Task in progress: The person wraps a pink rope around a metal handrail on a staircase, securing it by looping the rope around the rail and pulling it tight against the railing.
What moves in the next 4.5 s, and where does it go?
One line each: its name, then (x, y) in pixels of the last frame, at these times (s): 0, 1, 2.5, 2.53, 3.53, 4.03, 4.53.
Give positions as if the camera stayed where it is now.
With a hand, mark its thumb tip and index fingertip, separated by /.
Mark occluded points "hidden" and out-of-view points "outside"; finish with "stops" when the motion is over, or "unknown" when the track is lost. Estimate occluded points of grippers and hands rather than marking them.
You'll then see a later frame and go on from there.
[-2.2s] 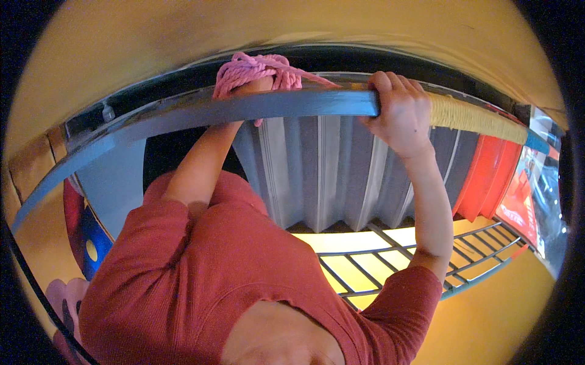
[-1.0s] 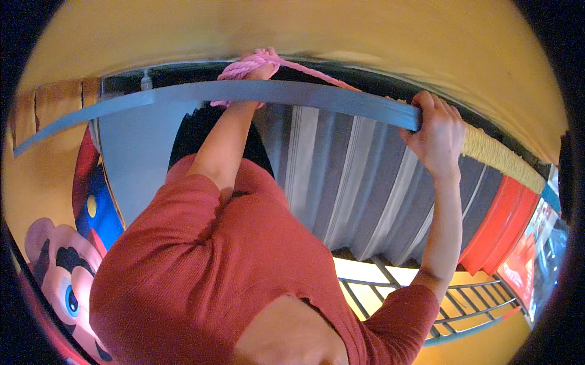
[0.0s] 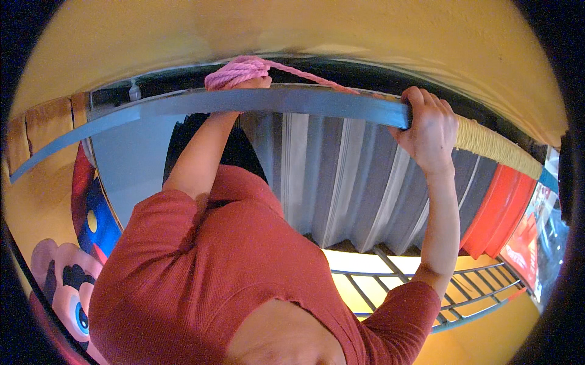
pink rope: (239, 71) (229, 83) (232, 89) (231, 87) (32, 180) outside (262, 136)
left hand: (264, 72)/(259, 67) (265, 108)/(272, 83) (247, 72)/(250, 75) (244, 69)/(247, 70) unknown
right hand: (399, 115)/(411, 101) (399, 126)/(412, 112) (407, 130)/(413, 114) (407, 130)/(413, 114) (401, 106)/(410, 86) (396, 98)/(402, 88) (389, 89)/(396, 77)

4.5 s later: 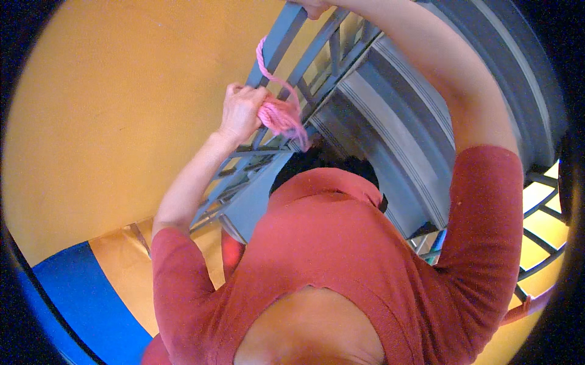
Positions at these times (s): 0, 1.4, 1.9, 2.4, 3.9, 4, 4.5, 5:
pink rope: (282, 117) (276, 118) (285, 126) (227, 75) (288, 123) (289, 106) (283, 106) (283, 108)
left hand: (266, 103)/(267, 94) (270, 101)/(281, 99) (273, 122)/(290, 118) (205, 70)/(212, 65) (270, 97)/(280, 93) (268, 88)/(278, 84) (271, 83)/(274, 79) (285, 89)/(281, 83)

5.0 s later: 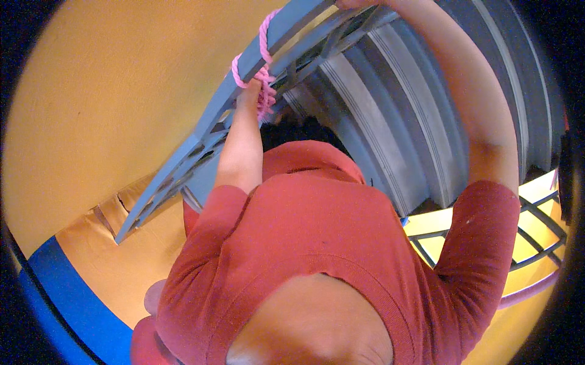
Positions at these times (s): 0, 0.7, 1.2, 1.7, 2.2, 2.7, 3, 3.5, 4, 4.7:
pink rope: (264, 87) (265, 80) (262, 92) (263, 90) (184, 70) (74, 146) (115, 215) (211, 197) (252, 219) (187, 221)
left hand: (270, 66)/(265, 58) (267, 85)/(262, 79) (197, 98)/(201, 92) (251, 79)/(255, 68) (162, 72)/(165, 50) (43, 181)/(31, 167) (61, 260)/(43, 242) (186, 250)/(182, 246) (229, 229)/(235, 214) (137, 273)/(115, 254)

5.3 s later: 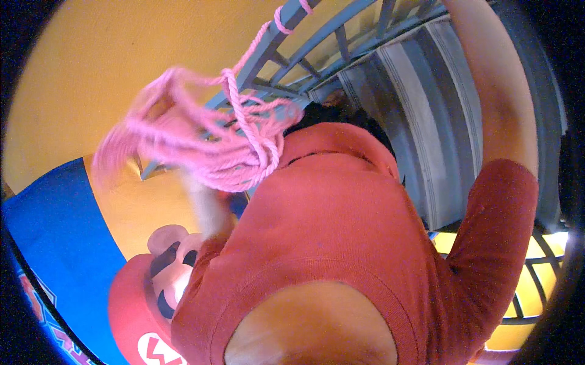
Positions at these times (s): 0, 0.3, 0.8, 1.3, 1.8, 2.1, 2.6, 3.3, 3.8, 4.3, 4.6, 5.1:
pink rope: (210, 137) (279, 113) (247, 169) (270, 109) (302, 50) (307, 53) (308, 49) (290, 52) (348, 14) (337, 8) (336, 9) (344, 13)
left hand: (219, 117)/(217, 96) (255, 105)/(254, 84) (243, 188)/(239, 183) (274, 117)/(272, 108) (306, 20)/(317, 21) (286, 17)/(292, 16) (320, 36)/(319, 42) outside outside outside outside outside

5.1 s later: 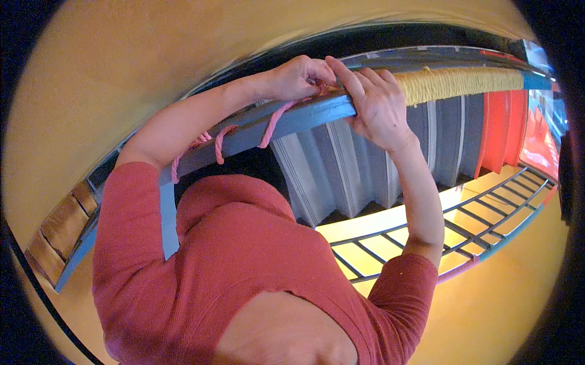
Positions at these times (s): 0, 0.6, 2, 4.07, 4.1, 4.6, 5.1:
pink rope: (273, 121) (279, 113) (271, 121) (298, 108) (298, 107) (279, 100) (305, 120)
left hand: (321, 93)/(338, 90) (339, 83)/(337, 91) (349, 81)/(350, 86) (363, 82)/(368, 79) (363, 81)/(366, 77) (341, 75)/(324, 79) (311, 31)/(318, 47)
right hand: (355, 111)/(336, 58) (355, 108)/(349, 65) (210, 166)/(208, 155) (354, 113)/(368, 117) (353, 112)/(368, 116) (376, 104)/(387, 87) (377, 107)/(375, 99)

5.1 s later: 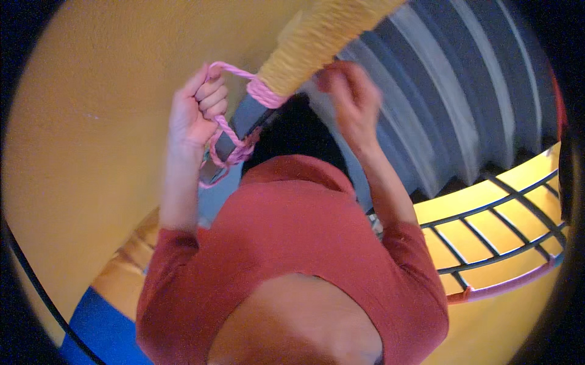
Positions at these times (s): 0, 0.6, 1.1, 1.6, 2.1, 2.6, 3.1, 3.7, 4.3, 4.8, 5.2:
pink rope: (233, 135) (233, 146) (246, 107) (236, 113) (211, 149) (202, 158) (211, 172) (207, 171) (219, 175) (224, 158) (225, 167)
left hand: (201, 65)/(208, 76) (188, 73)/(198, 80) (216, 116)/(227, 134) (204, 109)/(228, 124) (228, 122)/(255, 132) (247, 135)/(269, 133) (252, 114)/(270, 120) (251, 133)/(273, 118) (244, 155)/(262, 138) (240, 149)/(259, 135) (243, 133)/(258, 122)
right hand: (325, 81)/(321, 72) (253, 110)/(245, 104) (268, 95)/(266, 87) (272, 79)/(278, 75) (262, 99)/(267, 91) (249, 110)/(253, 106) (250, 112)/(256, 108) (252, 91)/(278, 101) (257, 121)/(279, 116) (257, 89)/(289, 93) (285, 100)/(288, 94)

